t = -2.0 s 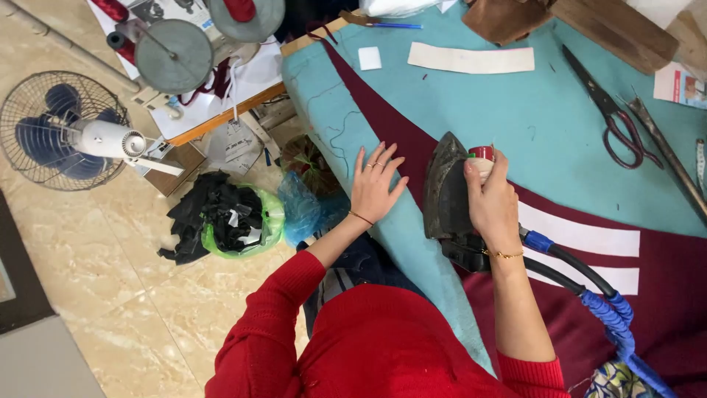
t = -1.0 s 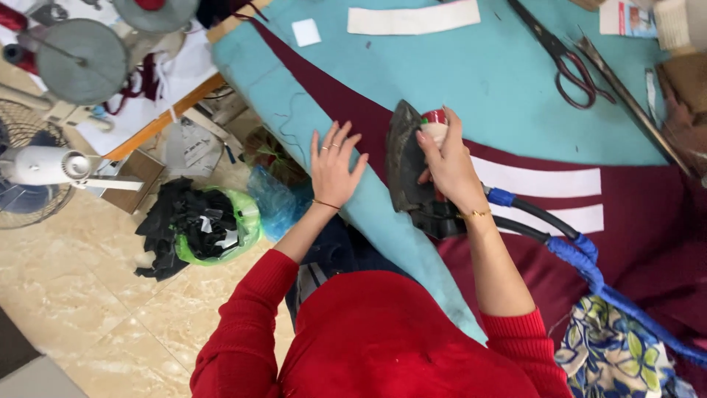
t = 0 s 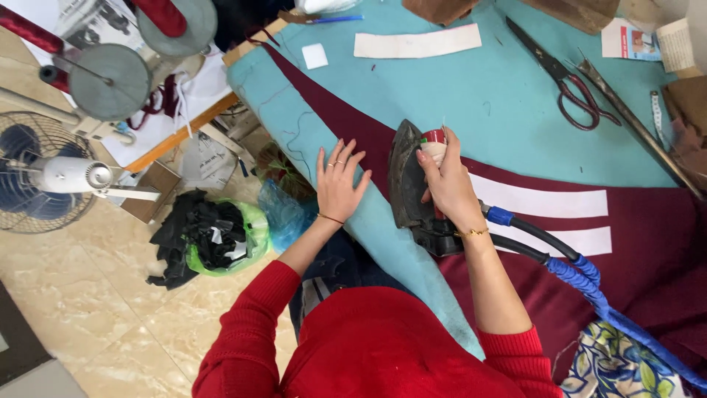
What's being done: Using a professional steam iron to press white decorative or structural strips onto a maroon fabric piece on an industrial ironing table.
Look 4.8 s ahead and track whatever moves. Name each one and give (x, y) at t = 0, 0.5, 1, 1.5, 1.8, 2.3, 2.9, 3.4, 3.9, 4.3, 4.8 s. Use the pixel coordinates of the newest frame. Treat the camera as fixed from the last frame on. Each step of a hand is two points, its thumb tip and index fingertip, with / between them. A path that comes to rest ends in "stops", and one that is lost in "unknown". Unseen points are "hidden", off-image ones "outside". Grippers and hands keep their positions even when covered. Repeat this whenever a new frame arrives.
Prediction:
black steam iron with red handle: (424, 188) (425, 188) (427, 186) (432, 185) (436, 185) (437, 185) (429, 183) (456, 244) (499, 211) (469, 166) (468, 172)
right hand: (420, 154)/(443, 136) (418, 154)/(441, 135) (418, 153)/(439, 131) (420, 153)/(441, 129) (421, 153)/(445, 128) (421, 152)/(444, 128) (414, 163)/(441, 128) (437, 238)/(448, 191) (481, 209)/(495, 183) (449, 153)/(460, 140) (444, 161)/(456, 146)

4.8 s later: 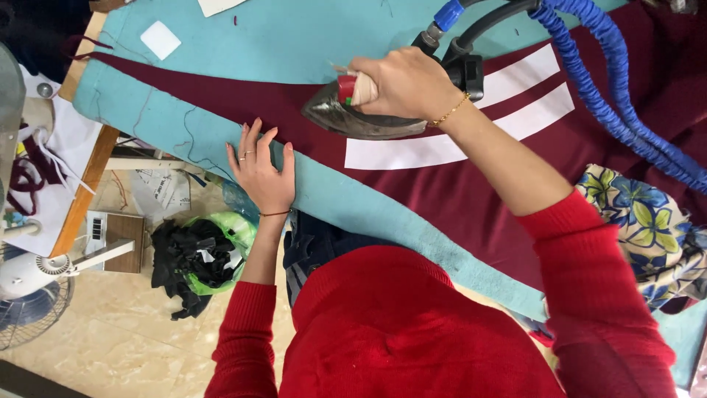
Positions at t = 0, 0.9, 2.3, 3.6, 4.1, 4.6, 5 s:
black steam iron with red handle: (390, 102) (419, 143) (427, 145) (423, 145) (420, 148) (426, 152) (419, 151)
right hand: (359, 102)/(364, 78) (393, 136)/(393, 126) (401, 127)/(400, 127) (408, 132)/(406, 134) (403, 131)/(399, 132) (406, 136)/(403, 136) (404, 139)/(399, 133)

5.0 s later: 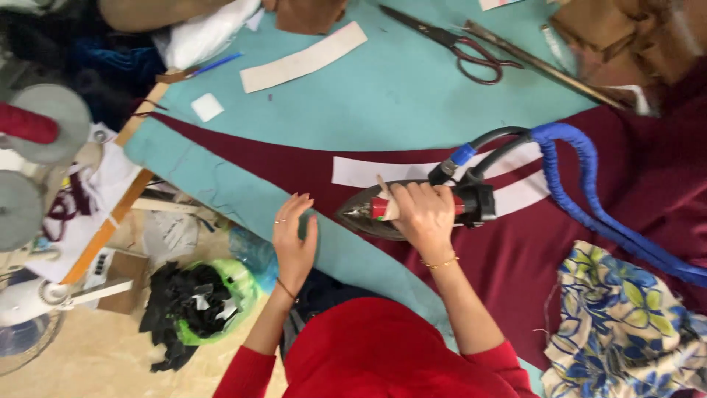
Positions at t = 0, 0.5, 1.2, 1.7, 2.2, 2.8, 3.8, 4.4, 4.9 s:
black steam iron with red handle: (411, 208) (415, 209) (510, 202) (533, 200) (539, 179) (560, 135) stops
left hand: (314, 214)/(314, 199) (328, 217)/(319, 201) (341, 220)/(332, 202) (370, 248)/(372, 218) (370, 246)/(371, 215) (366, 244)/(364, 212) (352, 222)/(337, 199) (348, 220)/(331, 196) (348, 220)/(331, 197)
right hand: (399, 197)/(394, 191) (393, 217)/(401, 201) (490, 214)/(498, 195) (519, 185)/(541, 204) (547, 156)/(547, 177) (537, 119)/(567, 126) (552, 118)/(568, 127) (551, 107)/(570, 125) (549, 106)/(569, 125)

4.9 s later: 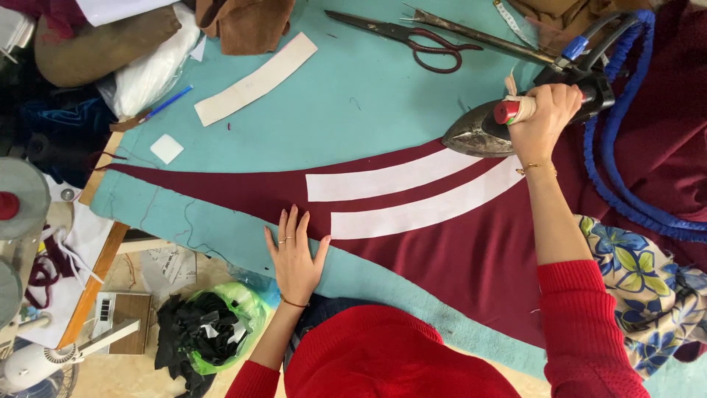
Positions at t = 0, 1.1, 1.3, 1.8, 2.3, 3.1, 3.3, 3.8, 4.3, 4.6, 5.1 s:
black steam iron with red handle: (524, 117) (525, 117) (525, 117) (520, 133) (438, 170) (347, 184) (349, 185) (350, 185) (365, 213) stops
left hand: (327, 236)/(307, 215) (328, 235)/(308, 215) (330, 235)/(308, 215) (331, 236)/(309, 215) (330, 235)/(309, 214) (328, 239)/(318, 230) (327, 239)/(321, 238) (321, 238)/(316, 245) (315, 241)/(300, 231) stops
right hand: (507, 87)/(530, 103) (507, 86)/(530, 102) (512, 100)/(528, 103) (506, 122)/(520, 117) (424, 165)/(430, 159) (333, 173)/(334, 176) (335, 175)/(335, 170) (336, 187)/(331, 165) (357, 218)/(349, 194) (353, 206)/(352, 196) (353, 205)/(357, 203)

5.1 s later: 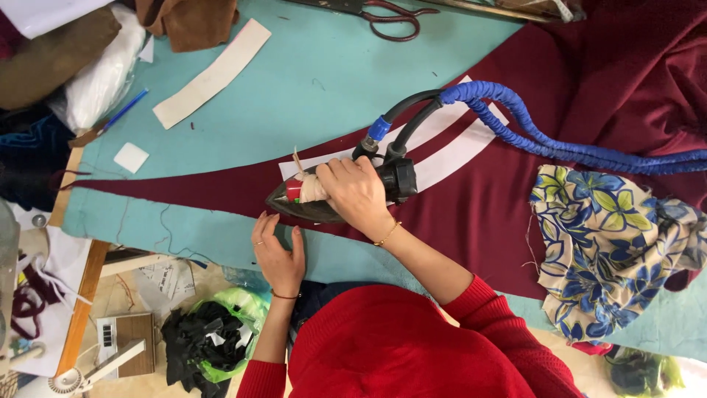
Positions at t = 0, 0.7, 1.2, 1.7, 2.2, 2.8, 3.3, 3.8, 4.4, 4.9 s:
black steam iron with red handle: (340, 190) (339, 192) (332, 187) (318, 173) (321, 173) (322, 173) (322, 175) (322, 175) (324, 174) (351, 192)
right hand: (328, 184)/(330, 181) (330, 178)/(333, 184) (324, 168)/(324, 176) (311, 153)/(308, 159) (311, 160)/(306, 157) (315, 162)/(311, 161) (314, 162)/(311, 161) (315, 163)/(311, 162) (318, 166)/(311, 159) (345, 185)/(338, 182)

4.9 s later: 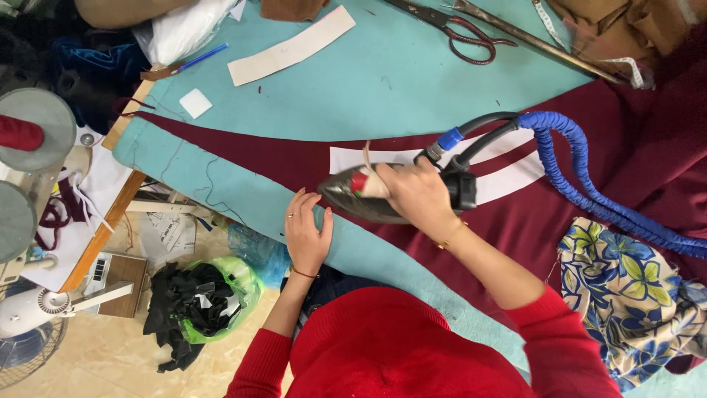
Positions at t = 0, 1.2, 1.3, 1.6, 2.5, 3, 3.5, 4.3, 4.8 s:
black steam iron with red handle: (395, 191) (408, 151) (417, 151) (480, 151) (481, 197) (466, 145) (465, 142) (378, 156) (381, 164)
left hand: (328, 207)/(320, 197) (332, 208)/(327, 200) (332, 208)/(328, 201) (333, 207)/(329, 201) (337, 205)/(334, 200) (340, 202)/(332, 188) (340, 203)/(330, 194) (340, 205)/(335, 197) (338, 201)/(330, 194)
right hand: (391, 183)/(387, 178) (403, 133)/(397, 136) (412, 132)/(407, 135) (468, 142)/(476, 140) (473, 189)/(471, 192) (462, 124)/(464, 135) (460, 119)/(463, 134) (373, 130)/(366, 139) (373, 168)/(365, 141)

